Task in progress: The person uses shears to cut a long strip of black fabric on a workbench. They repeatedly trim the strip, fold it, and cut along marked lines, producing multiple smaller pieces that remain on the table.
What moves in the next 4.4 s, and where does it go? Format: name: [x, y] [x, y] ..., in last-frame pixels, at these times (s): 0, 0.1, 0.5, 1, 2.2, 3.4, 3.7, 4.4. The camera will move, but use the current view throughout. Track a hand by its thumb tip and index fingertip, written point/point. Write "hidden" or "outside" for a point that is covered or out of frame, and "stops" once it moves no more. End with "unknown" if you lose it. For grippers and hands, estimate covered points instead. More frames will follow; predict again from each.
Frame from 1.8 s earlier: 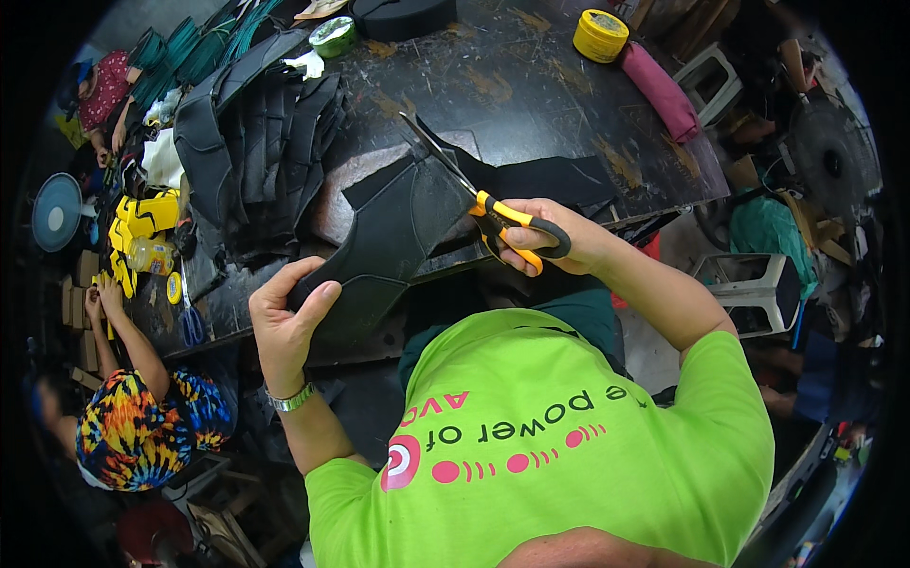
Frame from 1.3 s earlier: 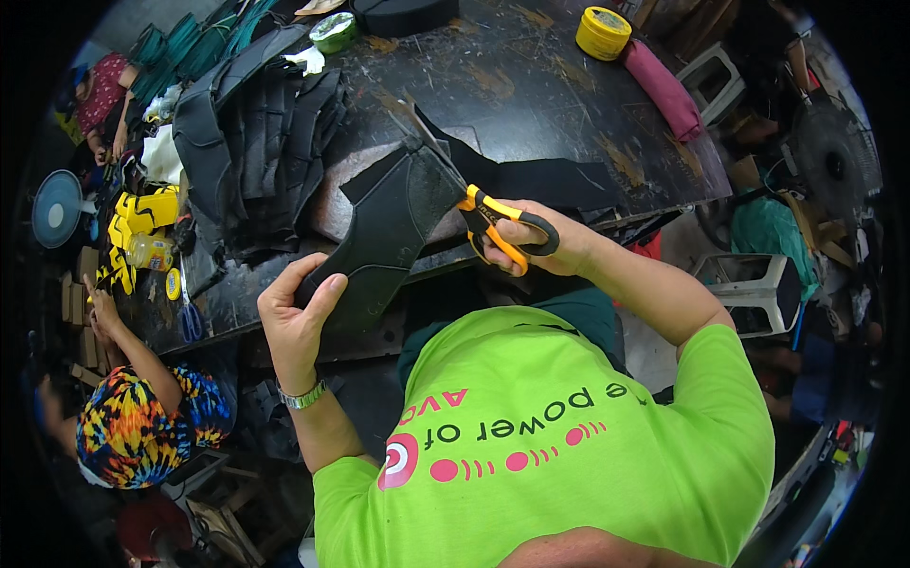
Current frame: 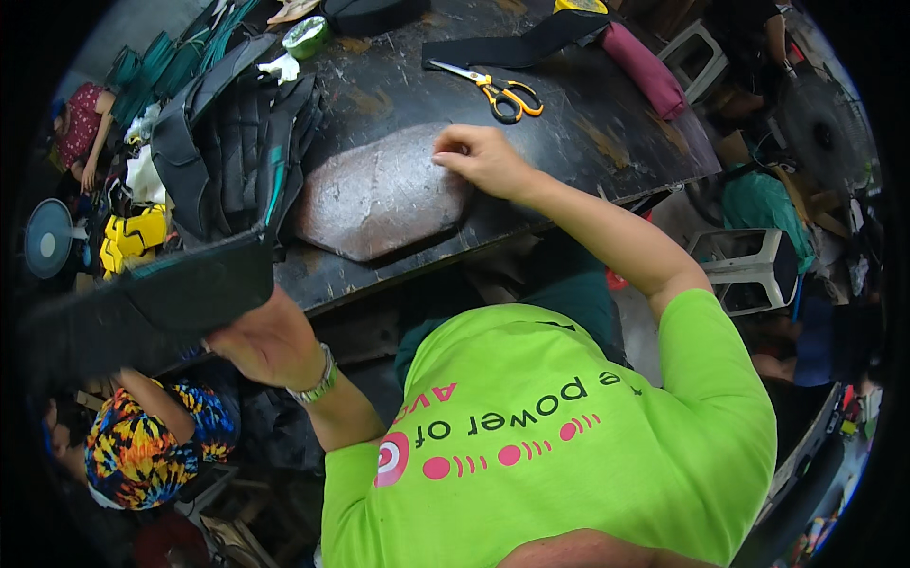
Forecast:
long black fabric panel with teal edge: [164, 301] [165, 330] [415, 191] [455, 148] [456, 128] [456, 128] [456, 128] hidden
left hand: [212, 346]/[184, 295] [246, 352]/[205, 308] [398, 245]/[405, 238] [484, 200]/[486, 172] [402, 343]/[401, 341] [145, 332]/[147, 338] [145, 356]/[148, 362] [443, 483]/[450, 487]
right hand: [430, 166]/[430, 156] [389, 166]/[389, 145] [392, 166]/[396, 143] [508, 88]/[501, 90] [432, 312]/[439, 291] [592, 375]/[588, 353] [584, 366]/[586, 358] [604, 335]/[599, 337]

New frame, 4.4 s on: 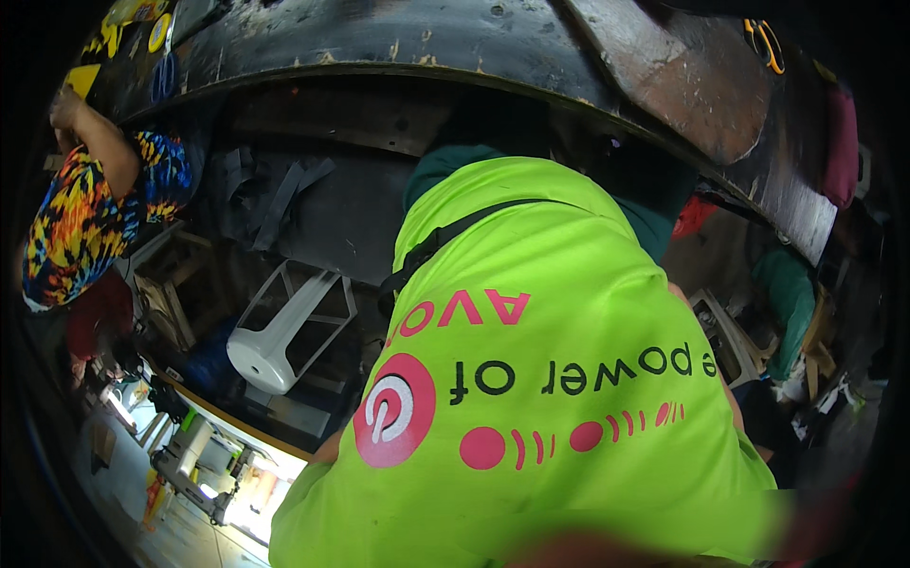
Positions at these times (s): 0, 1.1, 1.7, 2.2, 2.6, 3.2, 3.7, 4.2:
left hand: [390, 322]/[395, 329] [389, 305]/[404, 304] [394, 285]/[383, 250] [369, 269]/[376, 253] [344, 262]/[363, 270] [364, 251]/[358, 243] [372, 253]/[376, 249] [410, 266]/[397, 233]
right hand: [638, 288]/[631, 285] [429, 205]/[434, 196] [330, 255]/[357, 245] [334, 256]/[354, 251] [394, 270]/[393, 259] [337, 229]/[363, 235] [331, 211]/[343, 208] [459, 238]/[444, 209]

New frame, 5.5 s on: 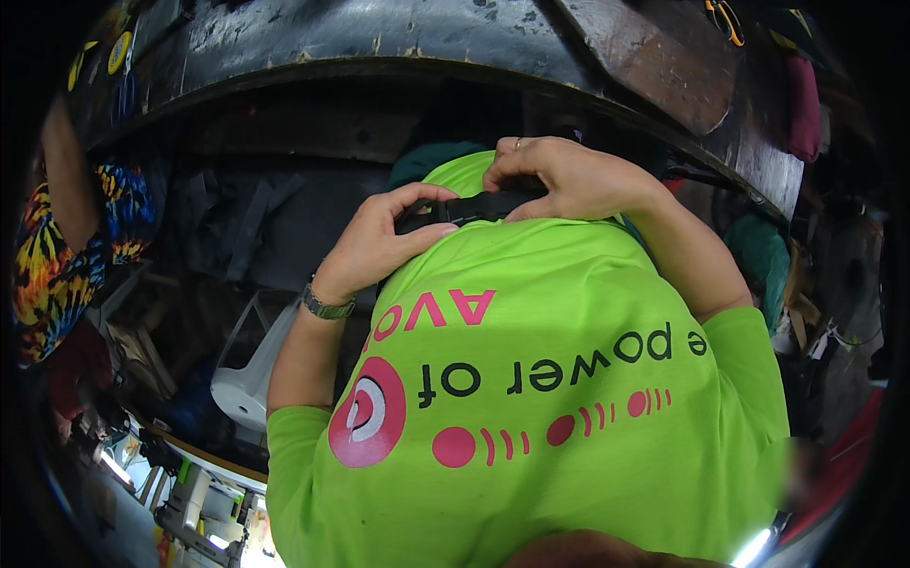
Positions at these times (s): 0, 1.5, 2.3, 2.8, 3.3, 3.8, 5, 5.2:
left hand: [451, 234]/[451, 201] [437, 227]/[426, 192] [349, 224]/[353, 229] [352, 209]/[351, 215] [407, 275]/[395, 247] [409, 274]/[382, 246] [392, 263]/[375, 224] [414, 249]/[407, 236]
right hand: [509, 222]/[496, 186] [489, 214]/[484, 182] [421, 232]/[401, 225] [422, 233]/[402, 206] [423, 195]/[397, 185] [374, 242]/[372, 216] [469, 231]/[433, 194] [456, 217]/[430, 183]

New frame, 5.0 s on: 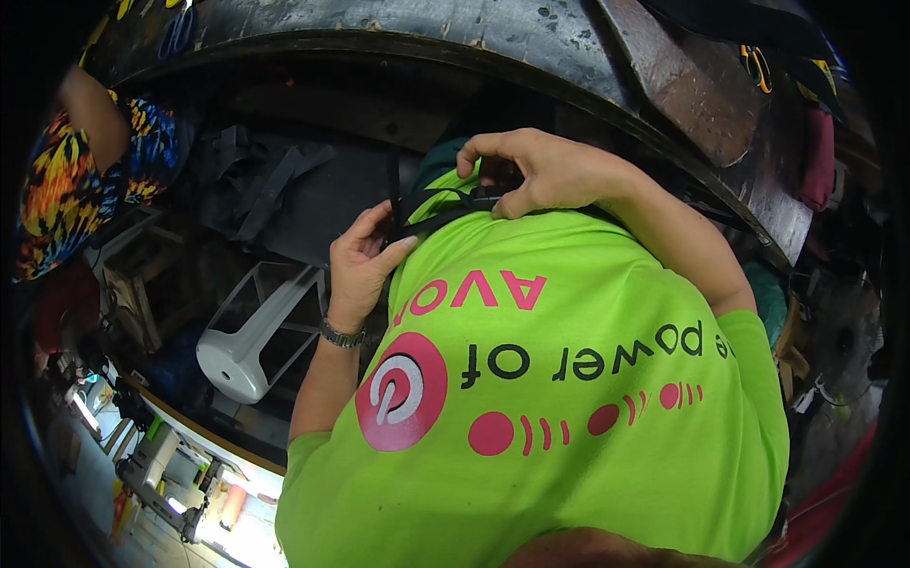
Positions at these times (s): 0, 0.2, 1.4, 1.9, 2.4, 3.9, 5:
long black fabric strip with chalk mark: hidden hidden hidden hidden hidden [784, 46] [764, 34]
left hand: [413, 242]/[402, 202] [437, 232]/[431, 220] [398, 177]/[402, 149] [486, 201]/[506, 187] [426, 208]/[444, 186] [683, 5]/outside [777, 65]/[785, 48]
right hand: [496, 220]/[466, 181] [487, 203]/[468, 168] [634, 324]/[624, 316] [610, 345]/[603, 340] [634, 287]/[630, 288] [738, 80]/[737, 79] [731, 62]/[740, 59]

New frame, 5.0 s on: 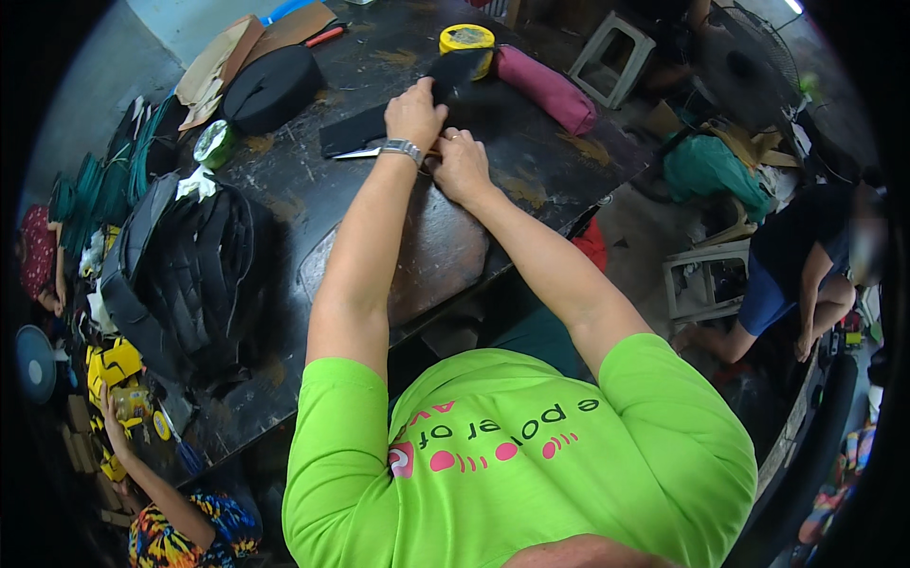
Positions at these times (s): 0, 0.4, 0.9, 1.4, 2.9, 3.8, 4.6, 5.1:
yellow and black shears: [373, 152] [423, 151] [400, 181] stops
long black fabric strip with chalk mark: [405, 111] [348, 115] [334, 252] [334, 255] [342, 264] [349, 247] [332, 251] [330, 254]
left hand: [442, 103]/[429, 81] [391, 147]/[404, 122] [374, 291]/[389, 267] [397, 297]/[392, 270] [424, 311]/[434, 311] [407, 290]/[421, 299] stops
right hand: [429, 159]/[430, 146] [438, 154]/[434, 136] [423, 211]/[423, 199] [450, 295]/[434, 259] [450, 311]/[441, 301] [431, 294]/[428, 288] [420, 283]/[422, 276] [413, 280]/[410, 272]

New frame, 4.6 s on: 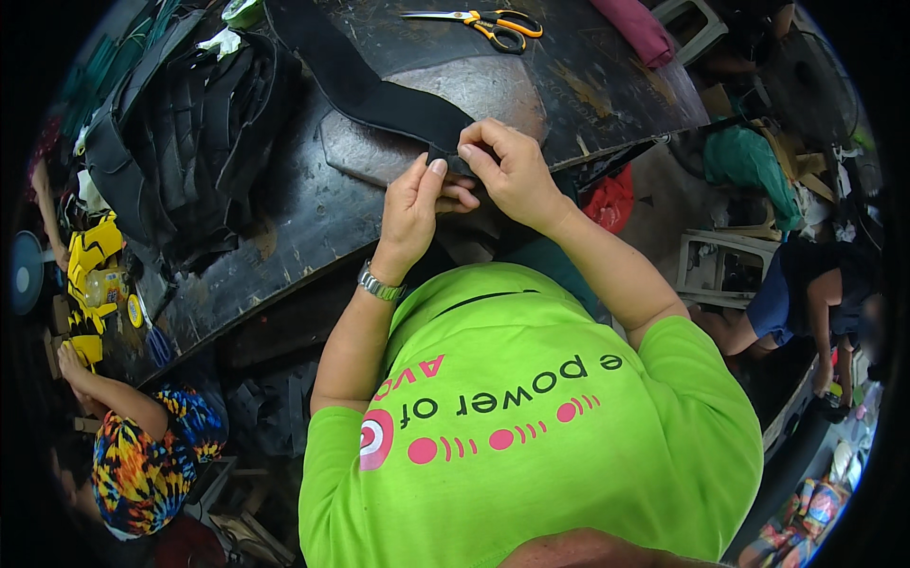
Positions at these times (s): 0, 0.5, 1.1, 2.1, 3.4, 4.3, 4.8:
yellow and black shears: [481, 21] [481, 21] [481, 21] [526, 43] [534, 212] [547, 200] [546, 198]
long black fabric strip with chalk mark: [370, 97] [366, 100] [366, 93] [378, 75] stops
left hand: [438, 161]/[458, 166] [442, 164]/[458, 172] [442, 157]/[449, 157] [439, 143]/[442, 130] [440, 151]/[440, 142] [434, 166]/[429, 124] [443, 173]/[449, 147]
right hand: [462, 157]/[466, 150] [455, 152]/[454, 143] [453, 133]/[455, 127] [529, 64]/[536, 60] [575, 217]/[530, 255] [579, 211]/[549, 245] [569, 220]/[549, 246]

